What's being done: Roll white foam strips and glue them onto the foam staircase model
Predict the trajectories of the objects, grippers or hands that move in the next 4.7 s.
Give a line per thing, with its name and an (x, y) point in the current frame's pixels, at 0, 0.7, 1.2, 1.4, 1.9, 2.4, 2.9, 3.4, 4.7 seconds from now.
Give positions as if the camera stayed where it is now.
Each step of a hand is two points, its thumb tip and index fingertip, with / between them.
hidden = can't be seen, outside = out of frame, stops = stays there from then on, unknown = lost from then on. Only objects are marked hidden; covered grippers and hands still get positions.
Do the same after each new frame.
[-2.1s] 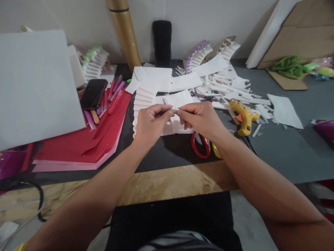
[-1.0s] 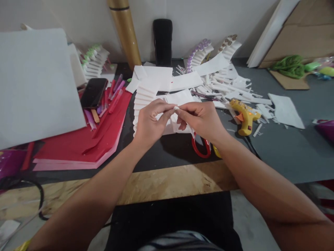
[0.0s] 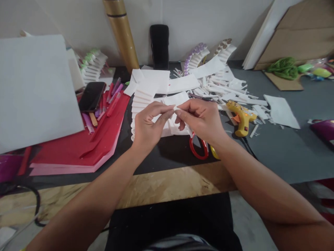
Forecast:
left hand: (175, 111)/(180, 109) (174, 110)/(179, 109) (172, 109)/(176, 106) (172, 109)/(176, 106) (174, 113)/(181, 105) (172, 111)/(175, 111) (172, 110)/(171, 109) (174, 112)/(177, 109) (174, 112)/(175, 109)
right hand: (174, 111)/(177, 118) (173, 108)/(175, 117) (173, 109)/(175, 116) (172, 111)/(174, 117) (175, 111)/(176, 117) (176, 101)/(174, 114) (172, 111)/(175, 116) (174, 110)/(175, 117) (175, 108)/(176, 117)

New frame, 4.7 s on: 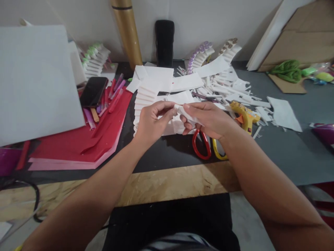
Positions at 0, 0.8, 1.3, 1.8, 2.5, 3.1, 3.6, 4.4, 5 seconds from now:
right hand: (181, 106)/(181, 116) (179, 111)/(183, 119) (181, 106)/(181, 114) (182, 112)/(182, 118) (180, 104)/(178, 115) (175, 111)/(175, 118) (183, 110)/(179, 117) (182, 100)/(179, 113) (180, 110)/(181, 117)

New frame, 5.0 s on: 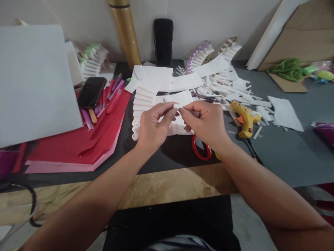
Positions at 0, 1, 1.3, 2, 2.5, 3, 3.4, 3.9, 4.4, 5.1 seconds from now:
right hand: (179, 110)/(180, 118) (177, 114)/(178, 119) (178, 111)/(180, 116) (178, 112)/(180, 120) (180, 102)/(177, 113) (178, 104)/(181, 116) (177, 112)/(184, 125) (178, 113)/(181, 125) (180, 99)/(178, 115) (177, 112)/(178, 122)

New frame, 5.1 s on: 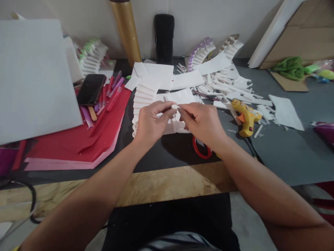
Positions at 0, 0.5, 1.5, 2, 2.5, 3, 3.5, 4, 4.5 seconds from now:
left hand: (176, 110)/(179, 106) (177, 108)/(178, 106) (177, 110)/(182, 103) (179, 108)/(179, 103) (179, 110)/(178, 106) (178, 113)/(184, 107) (177, 111)/(180, 109) (179, 112)/(177, 110) (176, 111)/(173, 111)
right hand: (178, 110)/(179, 120) (178, 105)/(183, 114) (179, 108)/(181, 116) (180, 110)/(180, 114) (180, 111)/(179, 117) (178, 112)/(182, 116) (180, 112)/(181, 116) (182, 114)/(178, 117) (176, 112)/(170, 114)

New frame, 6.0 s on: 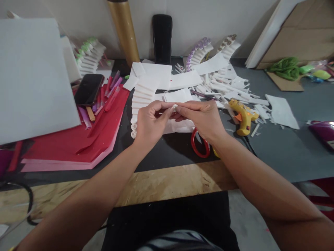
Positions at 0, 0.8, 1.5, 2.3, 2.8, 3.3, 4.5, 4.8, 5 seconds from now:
white foam strip roll: (175, 107) (175, 110) (177, 111) (178, 110) (179, 112) (178, 110) (169, 102) stops
yellow hot glue gun: (244, 113) (244, 113) (244, 113) (244, 113) (244, 113) (245, 116) (230, 73) (224, 80) (212, 89)
left hand: (177, 107)/(177, 106) (178, 114)/(179, 108) (187, 113)/(180, 110) (183, 112)/(180, 109) (184, 114)/(180, 111) (183, 112)/(179, 109) (173, 102)/(170, 103) (172, 103)/(169, 103) (172, 102)/(167, 102)
right hand: (175, 108)/(173, 107) (174, 112)/(174, 109) (180, 114)/(176, 113) (193, 94)/(195, 101) outside (237, 122)/(264, 135) (211, 87)/(212, 90) (210, 97)/(208, 98) (200, 104)/(200, 111)

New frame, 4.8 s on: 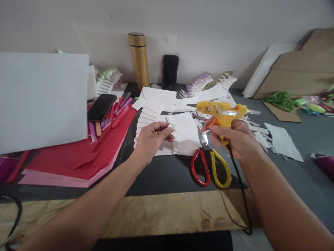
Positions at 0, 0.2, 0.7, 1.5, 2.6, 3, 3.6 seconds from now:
yellow hot glue gun: (222, 115) (211, 120) (205, 125) (202, 127) (203, 127) (204, 125) (211, 122)
right hand: (209, 126)/(208, 126) (201, 131)/(201, 138) (195, 137)/(197, 141) (194, 138)/(201, 146) (194, 138)/(205, 146) (196, 136)/(206, 146) (199, 134)/(209, 145)

